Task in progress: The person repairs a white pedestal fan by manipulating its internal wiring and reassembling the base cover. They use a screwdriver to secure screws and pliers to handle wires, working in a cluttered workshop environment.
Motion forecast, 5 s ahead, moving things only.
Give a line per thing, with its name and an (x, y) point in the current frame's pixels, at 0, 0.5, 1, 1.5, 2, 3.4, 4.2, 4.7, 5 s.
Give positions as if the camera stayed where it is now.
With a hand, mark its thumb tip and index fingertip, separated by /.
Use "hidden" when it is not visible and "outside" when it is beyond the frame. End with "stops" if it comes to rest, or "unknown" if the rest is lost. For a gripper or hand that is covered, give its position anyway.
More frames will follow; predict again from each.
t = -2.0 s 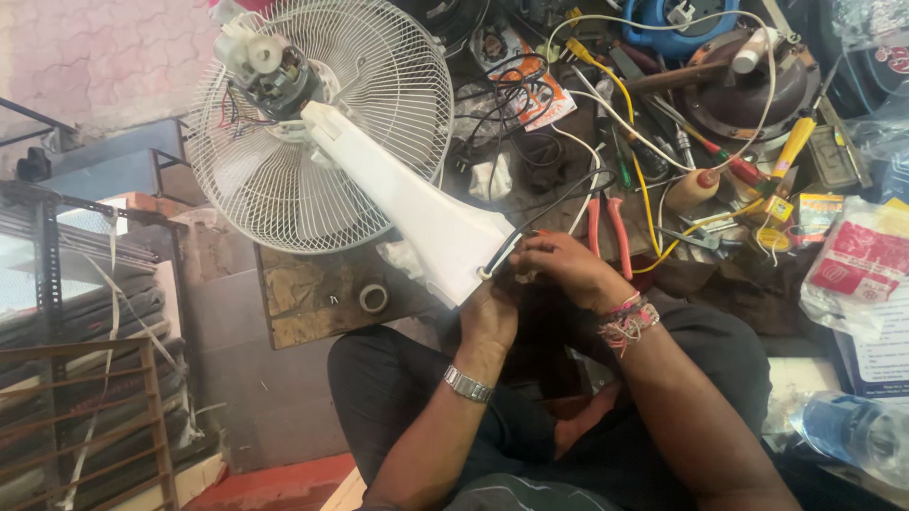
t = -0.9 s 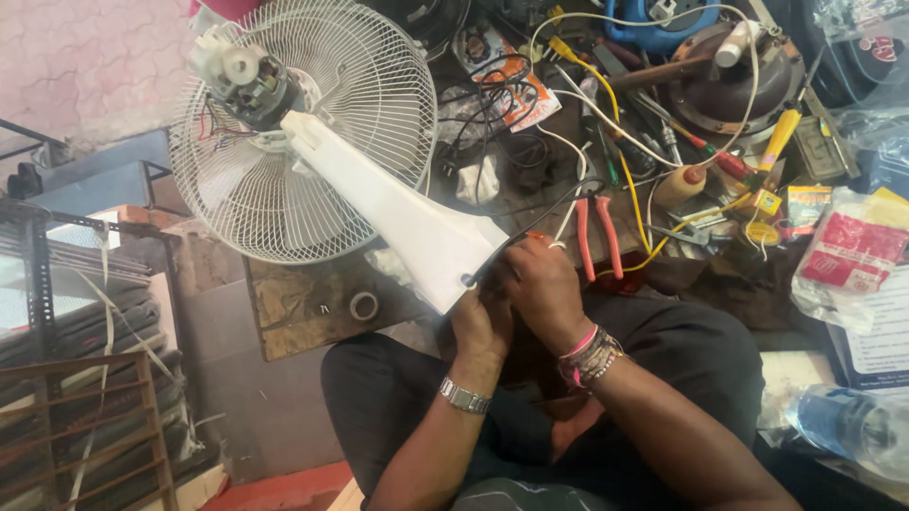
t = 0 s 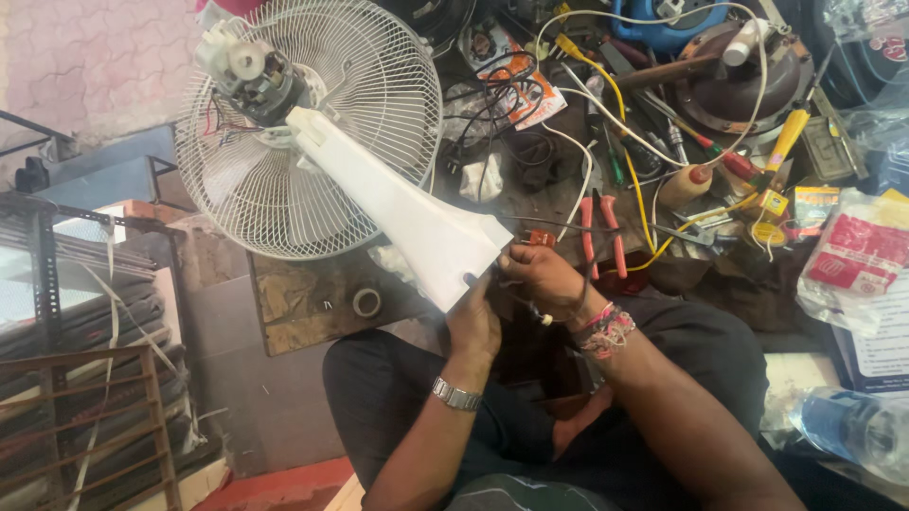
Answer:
black power cord: (568, 230) (579, 221) (559, 221) (556, 222) (558, 222) (550, 221) (551, 222) (548, 217) (548, 214)
right hand: (499, 257)/(493, 265) (577, 341)/(585, 323) (500, 283)/(504, 265) (504, 269)/(501, 274) (513, 260)/(507, 261) (496, 267)/(500, 263) (503, 257)/(518, 247) (499, 258)/(498, 251) (497, 256)/(493, 262)

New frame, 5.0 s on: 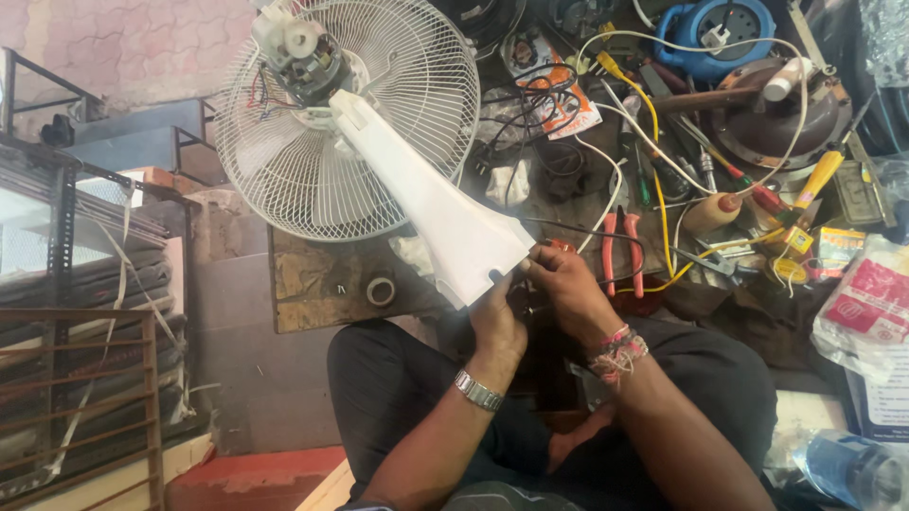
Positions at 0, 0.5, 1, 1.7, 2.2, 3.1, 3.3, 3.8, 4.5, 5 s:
black power cord: (575, 229) (576, 228) (575, 228) (575, 230) (574, 229) (573, 230) (574, 232) (575, 231) (575, 227) (520, 288)
left hand: (506, 274)/(503, 264) (504, 273)/(501, 262) (495, 272)/(504, 263) (495, 272)/(502, 269) (494, 276)/(498, 271) (491, 279)/(497, 274) (496, 275)/(498, 271) (494, 275)/(501, 273) (518, 326)/(496, 297) (538, 311)/(534, 308)
right hand: (521, 263)/(516, 268) (523, 272)/(532, 251) (522, 268)/(528, 259) (526, 272)/(527, 268) (518, 270)/(517, 263) (508, 271)/(505, 259) (513, 268)/(507, 265) (513, 267)/(505, 260) (559, 314)/(551, 289) (569, 326)/(562, 303)

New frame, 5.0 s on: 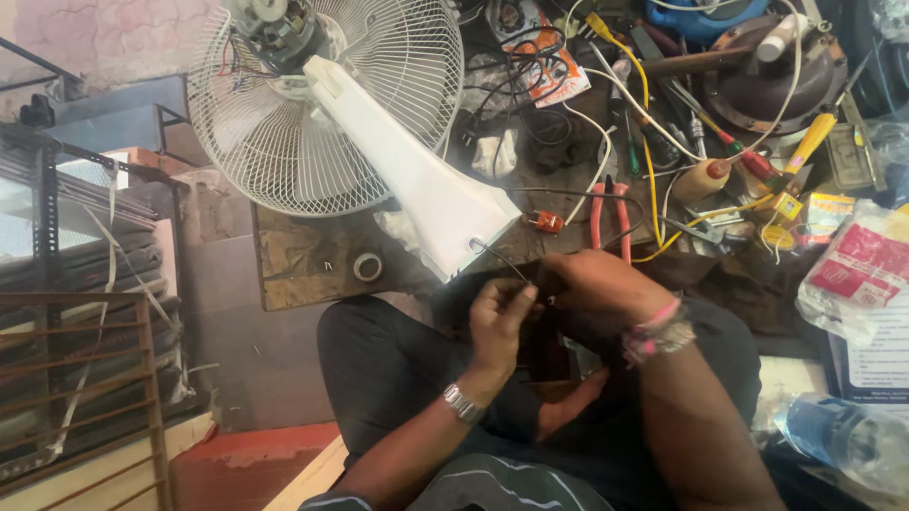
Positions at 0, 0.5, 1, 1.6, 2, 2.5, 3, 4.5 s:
black power cord: (511, 265) (528, 278) (515, 249) (500, 243) (495, 245) (496, 251) (485, 254) (470, 219)
left hand: (530, 289)/(526, 286) (531, 309)/(514, 293) (504, 280)/(491, 264) (484, 269)/(477, 259) (480, 266)/(471, 256) (474, 278)/(467, 254) (479, 269)/(462, 249) (463, 259)/(452, 246)
right hand: (561, 303)/(554, 281) (552, 290)/(546, 276) (515, 262)/(513, 256) (494, 258)/(516, 254) (503, 281)/(500, 256) (494, 279)/(495, 255) (486, 267)/(490, 239) (506, 202)/(484, 194)

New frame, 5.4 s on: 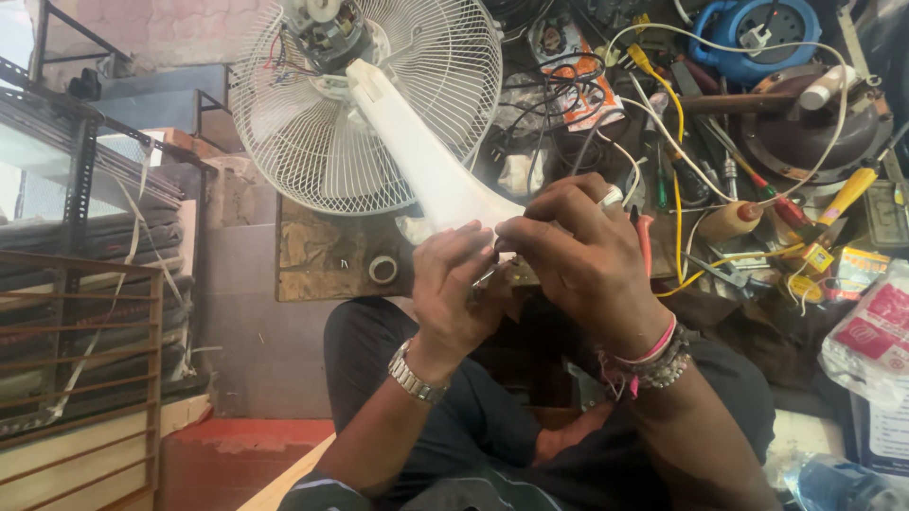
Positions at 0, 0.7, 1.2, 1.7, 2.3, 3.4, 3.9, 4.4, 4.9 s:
black power cord: (500, 244) (502, 224) (518, 235) (518, 215) (548, 183) stops
white pedestal fan: (386, 114) (386, 114) (386, 114) (400, 113) (409, 118) (395, 119) (403, 113) stops
left hand: (505, 262)/(491, 244) (509, 263)/(496, 249) (511, 266)/(498, 229) (513, 265)/(513, 235) (539, 251)/(538, 222) (528, 254)/(526, 222) stops
right hand: (519, 238)/(506, 224) (506, 201)/(500, 188) (544, 285)/(545, 269) (497, 277)/(497, 252) (588, 260)/(588, 246) (486, 309)/(492, 308) (484, 298)/(489, 308) (477, 280)/(470, 273) (522, 304)/(515, 295)

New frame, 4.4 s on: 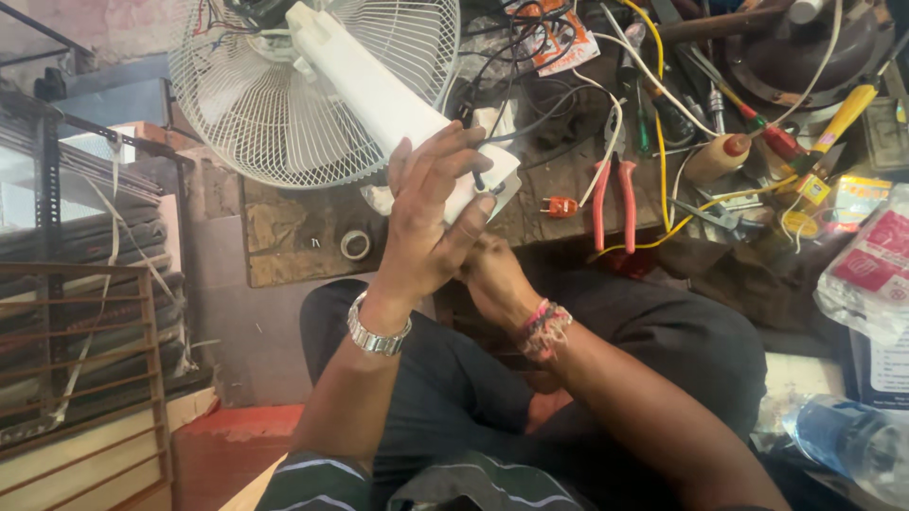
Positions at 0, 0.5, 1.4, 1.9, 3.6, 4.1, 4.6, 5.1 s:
black power cord: (511, 135) (512, 137) (511, 136) (512, 137) (597, 233) (602, 234) (589, 243) (591, 197)
white plastic base cover: hidden hidden hidden hidden hidden hidden (625, 15) (631, 79)
right hand: (453, 241)/(445, 235) (502, 261)/(496, 254) (462, 240)/(464, 242) (449, 252)/(440, 235) (533, 275)/(538, 267) (551, 257)/(557, 247) (576, 270)/(571, 236) (637, 198)/(686, 144)

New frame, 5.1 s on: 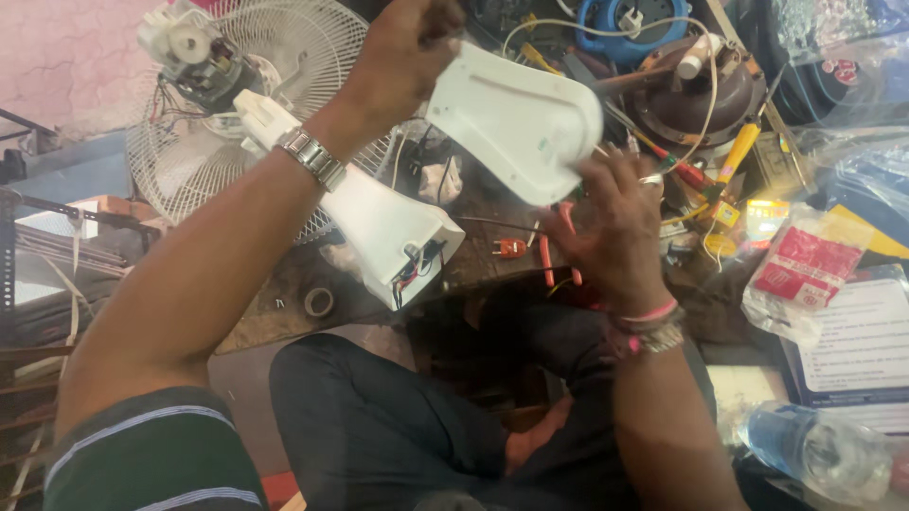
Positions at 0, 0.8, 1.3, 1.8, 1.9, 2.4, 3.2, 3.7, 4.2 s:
black power cord: (504, 224) (504, 224) (483, 209) (518, 291) (503, 267) (478, 174) (401, 220) (449, 237) (429, 230)
white plastic base cover: (514, 121) (595, 146) (588, 149) (678, 130) (688, 130) (580, 150) (538, 155) stops
left hand: (460, 41)/(455, 16) (484, 315)/(481, 296) (427, 296)/(441, 270) (475, 338)/(484, 315) (472, 296)/(474, 280) (444, 206)/(436, 185) (419, 221)/(415, 206) (421, 252)/(414, 221) (409, 237)/(402, 211)
right hand: (541, 216)/(571, 169) (555, 192)/(626, 112) (545, 197)/(618, 118) (612, 175)/(744, 97) (627, 178)/(759, 102) (533, 184)/(530, 107) (438, 228)/(418, 193) (455, 259)/(437, 239) (437, 242)/(438, 222)

